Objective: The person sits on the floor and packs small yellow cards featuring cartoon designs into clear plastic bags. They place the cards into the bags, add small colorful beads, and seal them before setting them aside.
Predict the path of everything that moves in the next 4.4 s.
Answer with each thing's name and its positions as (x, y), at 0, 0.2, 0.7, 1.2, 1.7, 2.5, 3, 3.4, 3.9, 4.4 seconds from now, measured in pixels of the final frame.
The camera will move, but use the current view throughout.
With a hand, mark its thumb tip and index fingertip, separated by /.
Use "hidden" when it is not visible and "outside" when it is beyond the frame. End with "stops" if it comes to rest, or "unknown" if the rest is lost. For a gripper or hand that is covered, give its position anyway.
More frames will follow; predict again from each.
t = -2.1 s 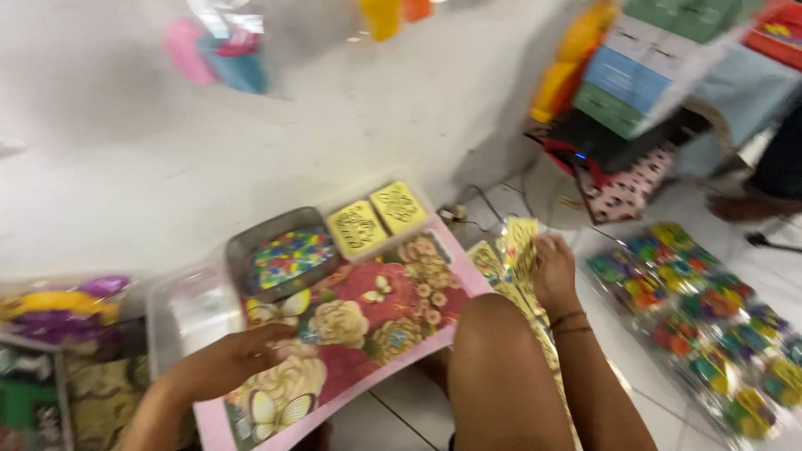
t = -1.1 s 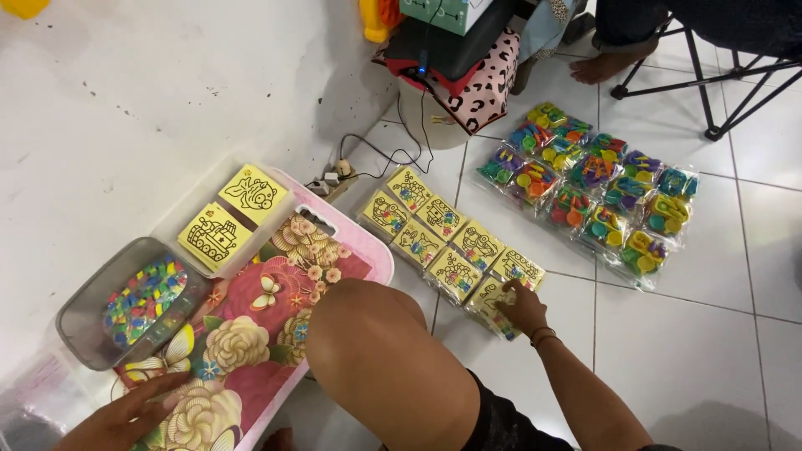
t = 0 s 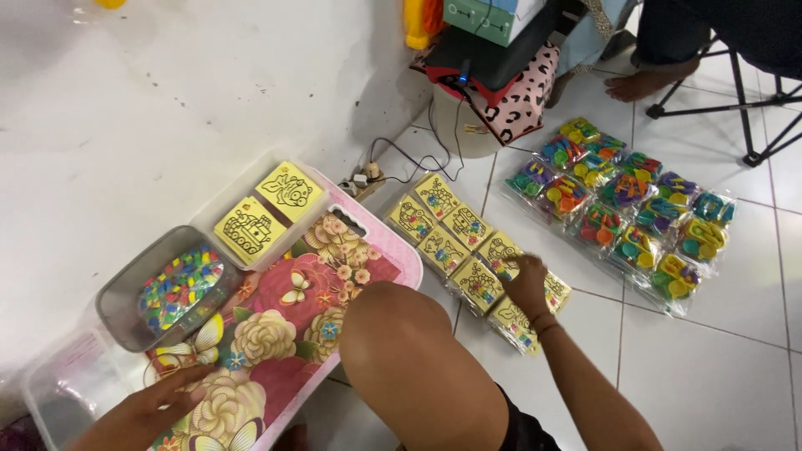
clear plastic bag: hidden hidden hidden hidden hidden (89, 391) (14, 342) (127, 316) (88, 319) (74, 332)
left hand: (193, 395)/(214, 372) (197, 385)/(208, 365) (159, 393)/(159, 385) (136, 412)/(138, 387) (117, 423)/(135, 398) (84, 418)/(85, 417) (50, 377)/(60, 350) (127, 370)/(141, 346) (121, 368)/(124, 366) (66, 364)/(78, 340)
right hand: (499, 277)/(503, 261) (447, 216)/(447, 194) (197, 384)/(173, 366) (301, 340)/(298, 323) (270, 353)/(271, 328) (255, 353)/(254, 326) (111, 324)/(150, 318) (139, 290)/(168, 284) (101, 291)/(91, 294) (112, 303)/(102, 301)

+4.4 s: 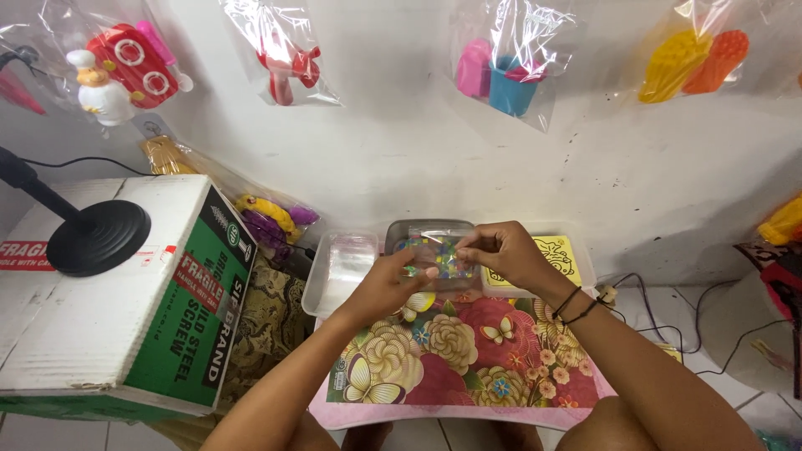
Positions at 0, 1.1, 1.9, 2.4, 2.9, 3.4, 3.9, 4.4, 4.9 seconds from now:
yellow card with tank drawing: (499, 274) (499, 274) (499, 274) (499, 274) (499, 274) (499, 274) (508, 260) (508, 256) (512, 254)
left hand: (435, 272)/(435, 260) (435, 280)/(430, 283) (432, 290)/(434, 265) (431, 286)/(429, 264) stops
right hand: (464, 255)/(457, 249) (463, 254)/(457, 267) (462, 254)/(441, 275) (469, 241)/(449, 274) (513, 225)/(502, 229) (532, 273)/(522, 261) (518, 281)/(512, 270) (517, 268)/(518, 253) (527, 263)/(529, 247)

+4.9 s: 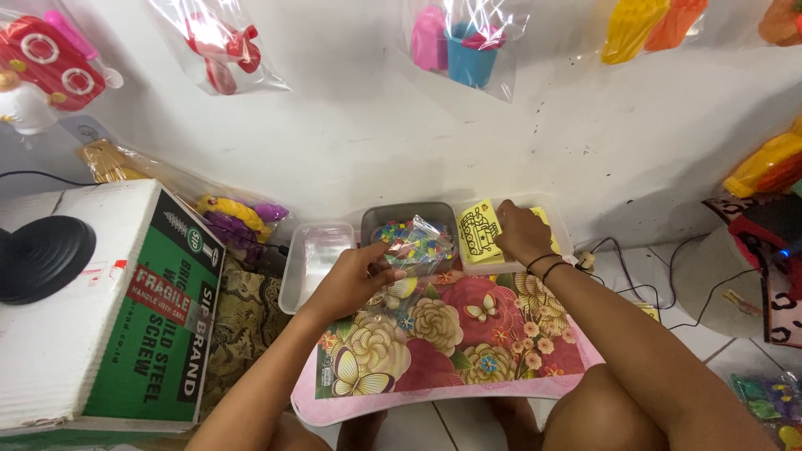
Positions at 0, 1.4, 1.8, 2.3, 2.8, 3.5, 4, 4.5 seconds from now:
clear plastic bag: (420, 249) (418, 250) (418, 250) (416, 251) (410, 254) (408, 259) (408, 264) (406, 271)
yellow card with tank drawing: (481, 231) (505, 234) (505, 232) (486, 211) (446, 243) (431, 250) (438, 257) (415, 264)
right hand: (502, 237)/(502, 221) (507, 236)/(506, 226) (501, 236)/(502, 223) (501, 189)/(488, 180) (479, 203)/(464, 202) (473, 208)/(463, 211) (465, 214)/(454, 217) (452, 229)/(440, 229)

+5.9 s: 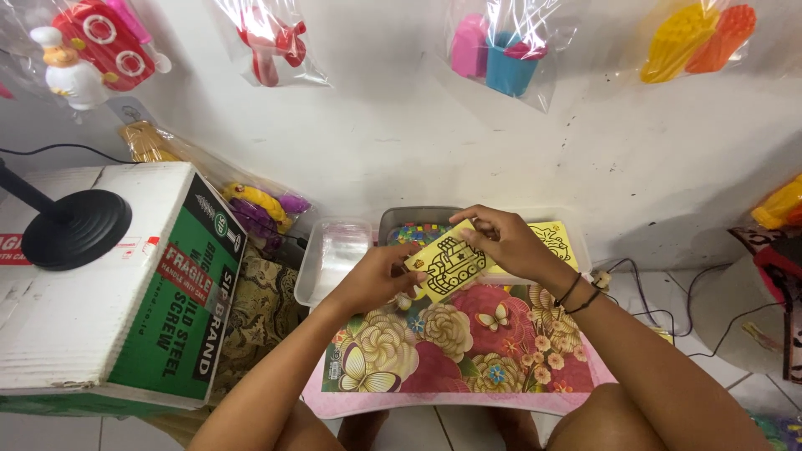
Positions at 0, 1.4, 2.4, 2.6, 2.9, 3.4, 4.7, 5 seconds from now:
yellow card with tank drawing: (449, 262) (446, 259) (442, 262) (436, 264) (435, 267) (431, 272) (419, 286) (426, 280)
right hand: (467, 233)/(450, 222) (478, 235)/(466, 225) (472, 220)/(455, 219) (458, 242)/(450, 218) (460, 249)/(448, 224) (459, 248)/(446, 224) (456, 255)/(437, 228) (462, 242)/(442, 218)

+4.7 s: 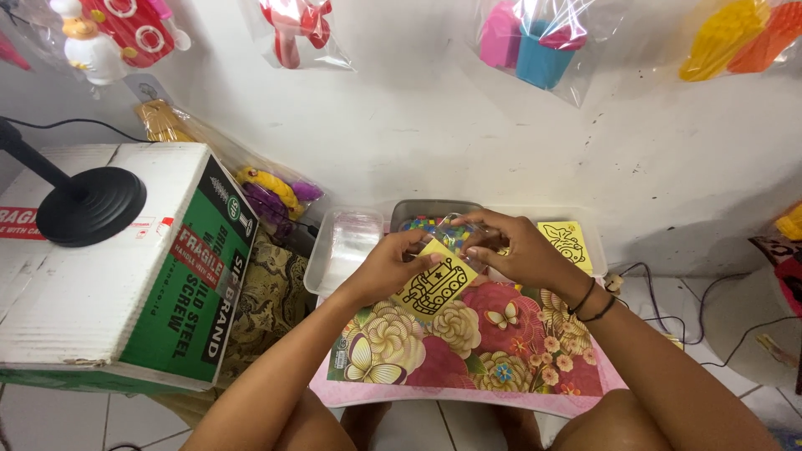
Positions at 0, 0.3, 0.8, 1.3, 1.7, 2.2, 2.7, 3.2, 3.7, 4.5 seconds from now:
clear plastic bag: (442, 263) (447, 259) (446, 256) (443, 258) (443, 264) (440, 265) (430, 240) (426, 235) (426, 237) (425, 244)
yellow card with tank drawing: (435, 279) (442, 274) (438, 271) (427, 273) (430, 280) (429, 282) (419, 252) (412, 248) (413, 251) (413, 258)
left hand: (437, 259)/(439, 251) (439, 268)/(439, 248) (429, 273)/(435, 248) (420, 275)/(426, 247) (422, 284)/(432, 260) (419, 284)/(430, 261) (411, 260)/(414, 233) (405, 254)/(407, 232) (409, 255)/(408, 240) (407, 260)/(410, 244)
right hand: (475, 250)/(456, 221) (481, 237)/(461, 211) (481, 235)/(461, 208) (481, 233)/(467, 203) (485, 235)/(470, 203) (487, 227)/(474, 203) (498, 206)/(489, 190) (462, 261)/(464, 258) (440, 274)/(465, 269) (461, 270)/(468, 250)

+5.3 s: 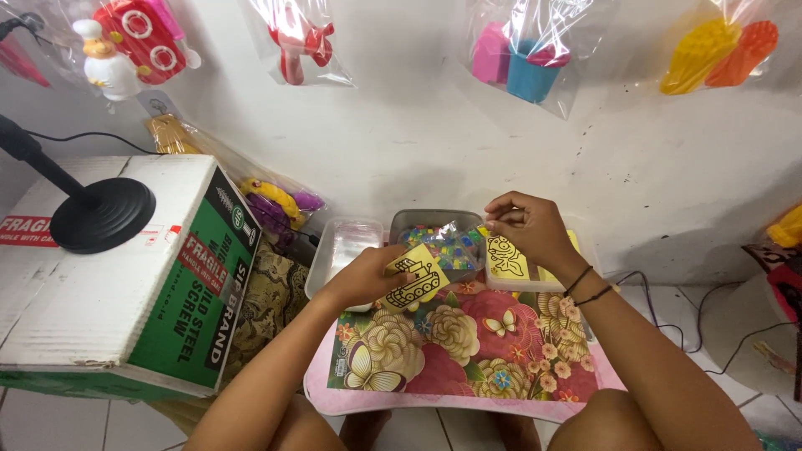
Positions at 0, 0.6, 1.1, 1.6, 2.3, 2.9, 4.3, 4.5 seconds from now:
clear plastic bag: (427, 263) (435, 265) (440, 274) (438, 281) (443, 291) (454, 276) stops
yellow card with tank drawing: (414, 278) (422, 282) (430, 289) (427, 295) (432, 303) (441, 281) stops
small bunch of colorful beads: hidden (479, 238) (434, 269) (429, 275) (432, 282) (438, 266) (428, 270) (427, 271)
left hand: (408, 276)/(409, 265) (416, 283)/(420, 269) (425, 289)/(428, 280) (422, 277)/(425, 284) (424, 294)/(429, 287) (422, 278)/(422, 280) (419, 281)/(415, 283) (420, 282)/(413, 283)
right hand: (492, 226)/(489, 207) (486, 233)/(485, 209) (467, 246)/(463, 220) (455, 254)/(451, 224) (448, 276)/(449, 269) (450, 270)/(464, 261) (452, 271)/(449, 268) (452, 271)/(450, 266)

